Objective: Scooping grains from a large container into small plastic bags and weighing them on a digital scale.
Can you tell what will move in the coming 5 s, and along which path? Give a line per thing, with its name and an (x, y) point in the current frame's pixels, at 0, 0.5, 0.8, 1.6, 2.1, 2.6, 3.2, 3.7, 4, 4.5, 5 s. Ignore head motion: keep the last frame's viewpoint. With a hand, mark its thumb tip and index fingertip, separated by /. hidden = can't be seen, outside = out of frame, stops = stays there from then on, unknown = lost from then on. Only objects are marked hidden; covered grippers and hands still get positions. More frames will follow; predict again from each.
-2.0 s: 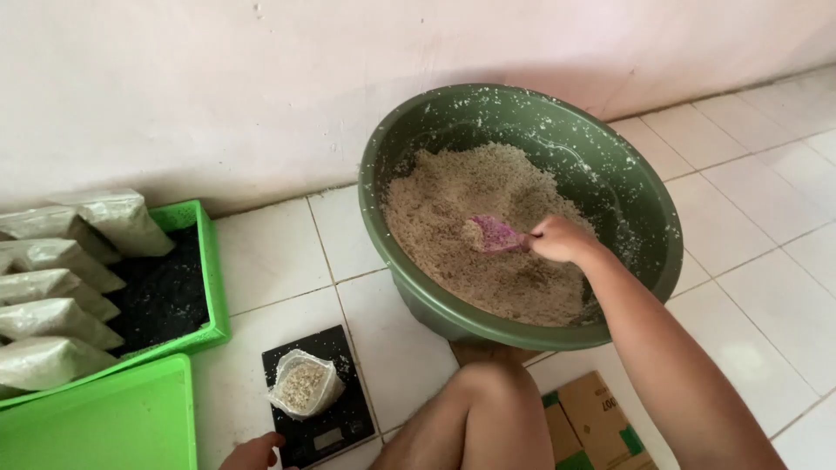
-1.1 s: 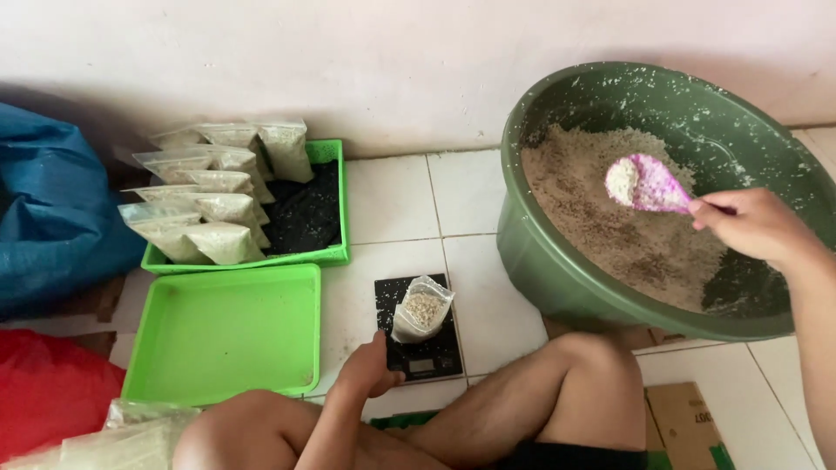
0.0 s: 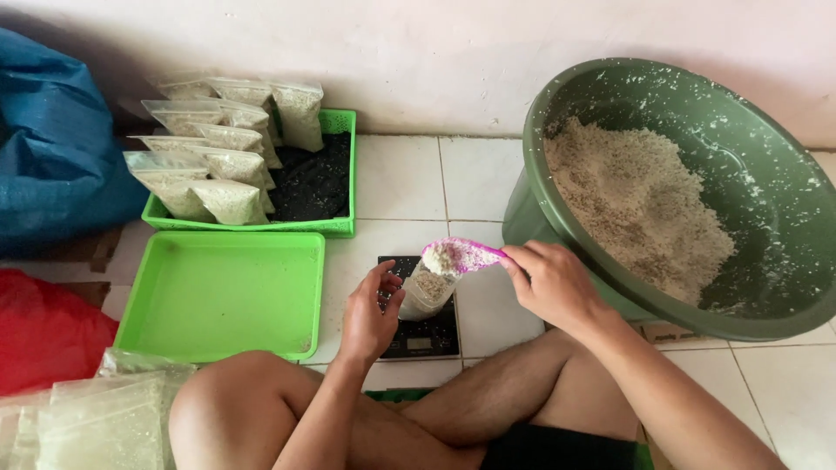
magenta plastic scoop: (473, 256) (511, 232) (640, 155) (619, 194) (614, 200) (626, 190) (591, 205) (491, 239) (476, 257) (592, 184) (654, 188)
left hand: (401, 294)/(393, 264) (380, 299)/(380, 268) (375, 305)/(377, 273) (378, 302)/(363, 274) (375, 305)/(361, 276) (377, 305)/(366, 278) (399, 305)/(395, 271) (404, 314)/(403, 276) (403, 314)/(403, 276) (383, 309)/(380, 281) (384, 311)/(379, 284)
right hand: (505, 260)/(498, 253) (543, 246)/(540, 238) (681, 191)/(672, 193) (656, 212)/(642, 222) (637, 209)/(634, 224) (655, 208)/(646, 206) (633, 234)/(623, 234) (520, 252)/(511, 244) (510, 256)/(499, 251) (625, 202)/(621, 195) (691, 221)/(686, 212)

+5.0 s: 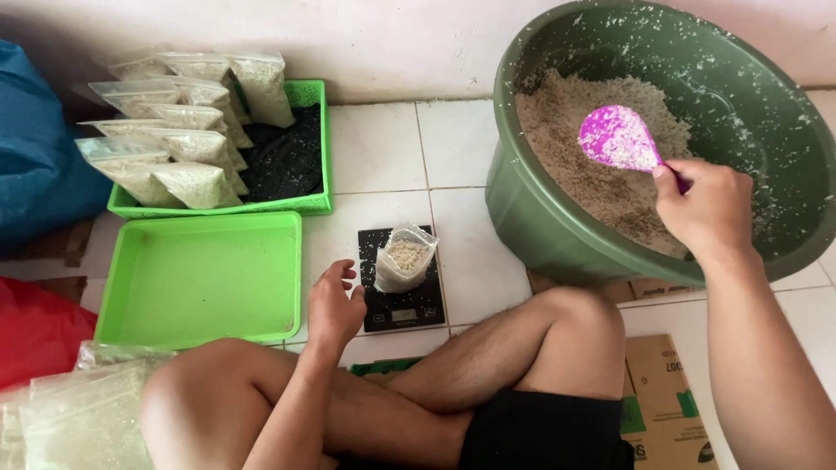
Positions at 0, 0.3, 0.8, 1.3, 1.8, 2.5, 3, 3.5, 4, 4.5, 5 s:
magenta plastic scoop: (630, 145) (637, 147) (595, 171) (610, 166) (585, 138) (446, 221) (582, 120) (608, 143) (592, 211) stops
left hand: (358, 292)/(351, 265) (355, 292)/(346, 266) (355, 292)/(346, 266) (357, 294)/(348, 268) (370, 296)/(362, 261) (376, 301)/(363, 258) (364, 293)/(355, 260) (362, 291)/(354, 261) (373, 271)/(374, 258) (365, 250)/(369, 245) (369, 256)/(376, 249)
right hand: (668, 178)/(663, 168) (674, 171)/(668, 177) (635, 186)/(631, 194) (649, 179)/(639, 182) (628, 164)/(620, 173) (484, 225)/(474, 219) (618, 161)/(616, 137) (643, 172)/(637, 171) (473, 248)/(463, 231) (427, 247)/(425, 245) (425, 248)/(420, 242)

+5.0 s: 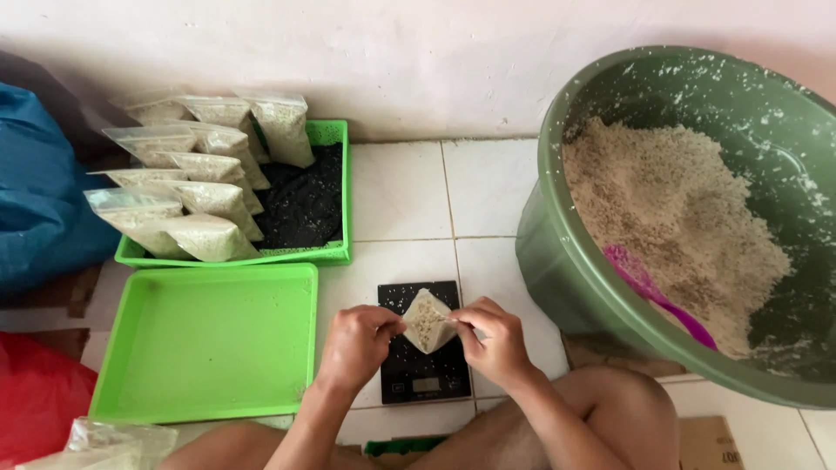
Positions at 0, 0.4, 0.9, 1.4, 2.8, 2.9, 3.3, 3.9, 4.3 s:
left hand: (393, 331)/(401, 324) (390, 329)/(400, 321) (384, 320)/(389, 312) (387, 326)/(395, 319) (390, 327)/(377, 307) (389, 322)/(378, 305) (399, 321)/(390, 294) (399, 318)/(397, 284) (401, 317)/(402, 266)
right hand: (456, 325)/(451, 318) (462, 321)/(459, 314) (467, 318)/(466, 310) (455, 327)/(455, 320) (462, 317)/(456, 309) (465, 313)/(462, 302) (456, 341)/(452, 285) (437, 317)/(429, 308) (429, 318)/(424, 311)

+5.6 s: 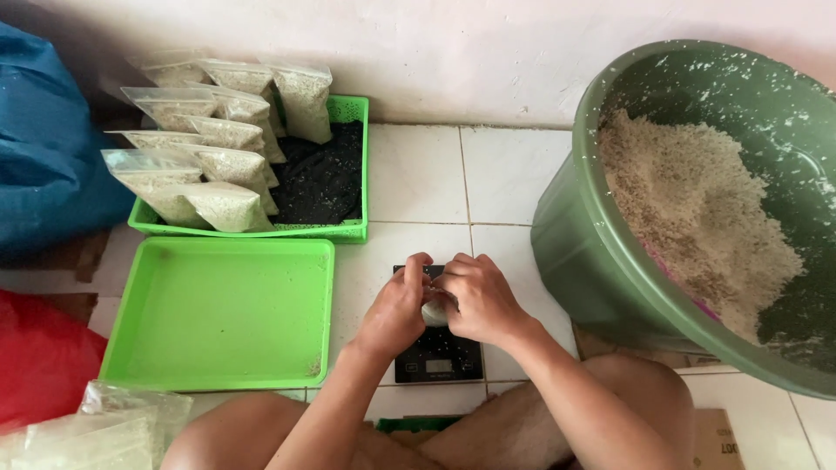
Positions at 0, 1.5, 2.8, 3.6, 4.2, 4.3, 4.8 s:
left hand: (425, 296)/(430, 263) (419, 301)/(418, 308) (420, 297)/(419, 307) (425, 293)/(422, 304) (432, 299)/(428, 301) (434, 299)/(428, 303) (417, 316)/(429, 305)
right hand: (437, 295)/(444, 298) (448, 303)/(453, 305) (444, 303)/(444, 300) (458, 305)/(452, 301) (459, 303)/(455, 309) (462, 307)/(460, 306) (461, 306)/(448, 305)

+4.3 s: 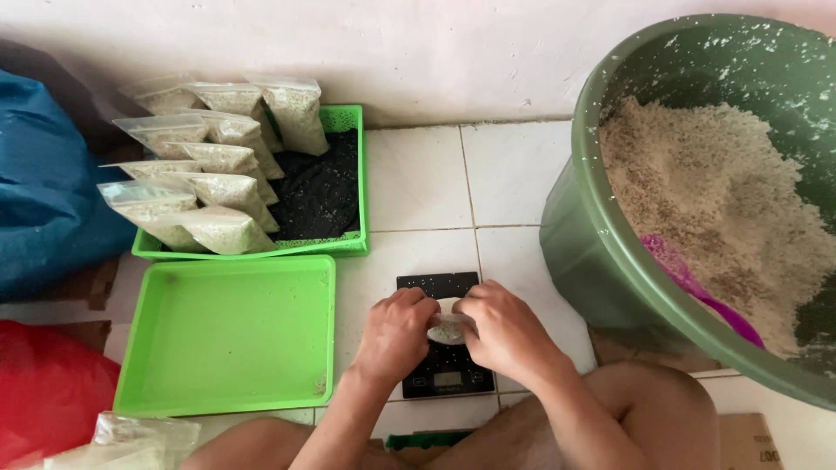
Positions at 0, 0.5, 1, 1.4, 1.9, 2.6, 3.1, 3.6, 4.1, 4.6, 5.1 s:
left hand: (436, 314)/(431, 319) (420, 333)/(432, 322) (438, 317)/(436, 320) (439, 312)/(440, 320) (438, 317)/(433, 318) (441, 315)/(437, 317) (437, 314)/(441, 324) (435, 312)/(440, 320) stops
right hand: (466, 323)/(463, 322) (463, 323)/(450, 324) (468, 324)/(471, 327) (471, 323)/(467, 318) (475, 313)/(468, 319) (468, 313)/(466, 309) (461, 316)/(461, 311) (477, 314)/(469, 273) (471, 308)/(482, 290) (463, 309)/(480, 302) (454, 313)/(472, 304)

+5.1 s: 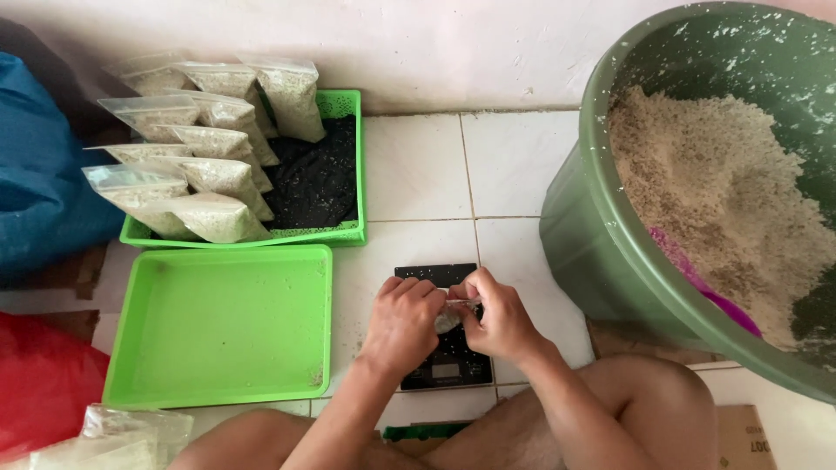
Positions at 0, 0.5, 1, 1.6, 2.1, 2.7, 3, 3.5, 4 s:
left hand: (430, 303)/(436, 311) (408, 311)/(439, 269) (405, 307)/(410, 244) (422, 303)/(422, 278) (424, 297)/(418, 261) (451, 297)/(430, 307) (450, 294)/(437, 304) (437, 314)/(438, 326) (431, 318)/(432, 334)
right hand: (453, 308)/(472, 299) (463, 313)/(466, 276) (458, 304)/(465, 278) (477, 328)/(459, 279) (463, 310)/(448, 276) (456, 305)/(444, 295) (459, 303)/(449, 292) (466, 305)/(467, 313) (470, 309)/(472, 313)

